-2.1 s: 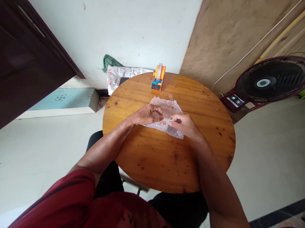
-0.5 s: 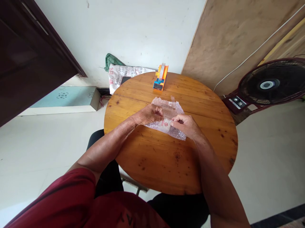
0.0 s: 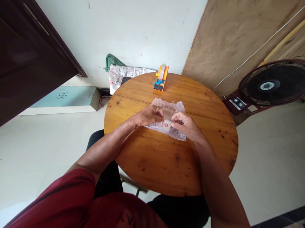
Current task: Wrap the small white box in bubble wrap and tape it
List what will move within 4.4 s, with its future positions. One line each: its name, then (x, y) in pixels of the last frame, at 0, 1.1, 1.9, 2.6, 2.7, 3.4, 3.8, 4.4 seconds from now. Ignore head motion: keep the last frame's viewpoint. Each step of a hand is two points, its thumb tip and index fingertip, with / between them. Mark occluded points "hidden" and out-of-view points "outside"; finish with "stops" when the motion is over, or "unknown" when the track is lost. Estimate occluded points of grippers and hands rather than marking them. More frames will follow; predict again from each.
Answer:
bubble wrap sheet: (168, 117) (165, 114) (162, 115) (165, 114) (165, 114) (171, 112) (174, 118) (175, 119)
left hand: (164, 121)/(162, 120) (164, 117)/(163, 115) (157, 120)/(148, 111) (157, 120)/(155, 120) (158, 119)/(156, 119) (166, 126)/(165, 128) (167, 126)/(166, 127) (167, 126)/(168, 127)
right hand: (171, 124)/(172, 121) (166, 127)/(164, 127) (166, 127)/(165, 128) (166, 127)/(164, 127) (166, 127)/(164, 127) (169, 126)/(169, 127) (181, 117)/(180, 124) (178, 126)/(181, 130)

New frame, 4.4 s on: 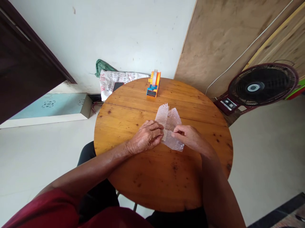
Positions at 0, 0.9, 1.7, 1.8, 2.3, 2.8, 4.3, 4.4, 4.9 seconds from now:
bubble wrap sheet: (170, 127) (170, 126) (170, 125) (170, 126) (164, 123) (161, 121) (161, 123) stops
left hand: (162, 135)/(164, 136) (163, 136)/(167, 135) (163, 136)/(169, 134) (162, 137)/(169, 136) (161, 137)/(167, 132) (161, 136)/(164, 130) (160, 133)/(159, 131) (160, 133)/(158, 131) (161, 133)/(165, 129)
right hand: (173, 134)/(176, 138) (176, 137)/(178, 140) (176, 136)/(180, 137) (176, 135)/(180, 132) (166, 127)/(171, 121) (165, 127)/(169, 120) (171, 124)/(168, 119) (172, 120)/(169, 119) (162, 121)/(158, 121)

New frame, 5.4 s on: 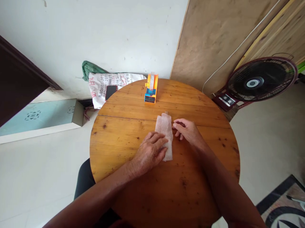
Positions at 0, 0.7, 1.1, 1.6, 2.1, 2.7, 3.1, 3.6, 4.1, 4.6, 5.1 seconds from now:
bubble wrap sheet: (165, 135) (166, 135) (166, 134) (167, 133) (166, 134) (165, 139) (167, 151) (165, 154) (165, 155) (162, 155) (165, 144)
left hand: (165, 147)/(169, 142) (165, 148)/(167, 136) (166, 148)/(169, 140) (166, 148)/(169, 139) (166, 148)/(170, 141) (164, 146)/(156, 123) (165, 148)/(163, 134) (161, 147)/(163, 144) (153, 160)/(164, 149) (157, 158)/(164, 149) (167, 144)/(164, 141)
right hand: (173, 125)/(173, 124) (174, 123)/(173, 128) (168, 123)/(170, 125) (168, 122)/(169, 124) (168, 123)/(168, 120) (170, 135)/(174, 133) (170, 154)/(171, 153) (170, 159)/(168, 159) (172, 161)/(169, 161) (170, 165)/(163, 158) (166, 154)/(168, 137)

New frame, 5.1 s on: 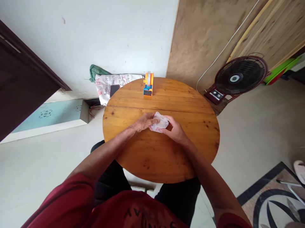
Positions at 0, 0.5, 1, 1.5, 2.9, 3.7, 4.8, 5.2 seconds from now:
left hand: (161, 122)/(159, 121) (164, 123)/(167, 120) (164, 122)/(166, 117) (164, 126)/(165, 121) (161, 116)/(162, 116) stops
right hand: (160, 130)/(162, 118) (162, 126)/(165, 112) (164, 124)/(170, 110) (169, 121)/(168, 115) (166, 129)/(167, 118) (163, 127)/(167, 114) (168, 125)/(171, 112) (165, 128)/(166, 116)

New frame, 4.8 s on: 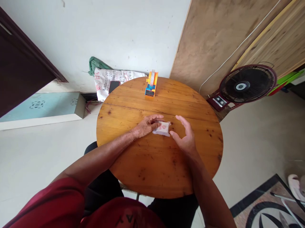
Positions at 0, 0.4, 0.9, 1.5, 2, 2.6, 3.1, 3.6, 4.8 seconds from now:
bubble wrap sheet: (162, 128) (161, 128) (161, 131) (160, 132) (160, 132) (159, 133) (161, 133) (167, 132) (161, 129)
left hand: (163, 125)/(163, 118) (163, 126)/(164, 118) (158, 120)/(158, 115) (163, 128)/(164, 120) (160, 122)/(159, 118) (162, 127)/(163, 122) (164, 129)/(164, 121) (165, 142)/(169, 120) (162, 122)/(164, 116)
right hand: (170, 132)/(175, 118) (166, 134)/(168, 121) (167, 135)/(170, 120) (164, 136)/(166, 122) (167, 134)/(166, 128) (165, 132)/(165, 129) (169, 129)/(167, 130) (183, 123)/(180, 124) (181, 123)/(180, 121)

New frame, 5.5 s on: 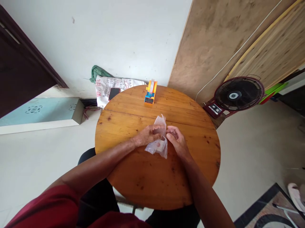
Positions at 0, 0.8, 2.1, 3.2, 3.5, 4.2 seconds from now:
bubble wrap sheet: (159, 138) (164, 133) (166, 131) (161, 138) (160, 141) (159, 140)
left hand: (166, 137)/(168, 132) (161, 128)/(161, 122) (152, 119)/(148, 119) (156, 162)/(160, 163) (154, 171)/(167, 175) (162, 167)/(172, 175)
right hand: (167, 134)/(167, 129) (178, 128)/(177, 130) (180, 126)/(178, 127) (181, 128)/(182, 124) (180, 131)/(185, 123) (178, 129)/(181, 125)

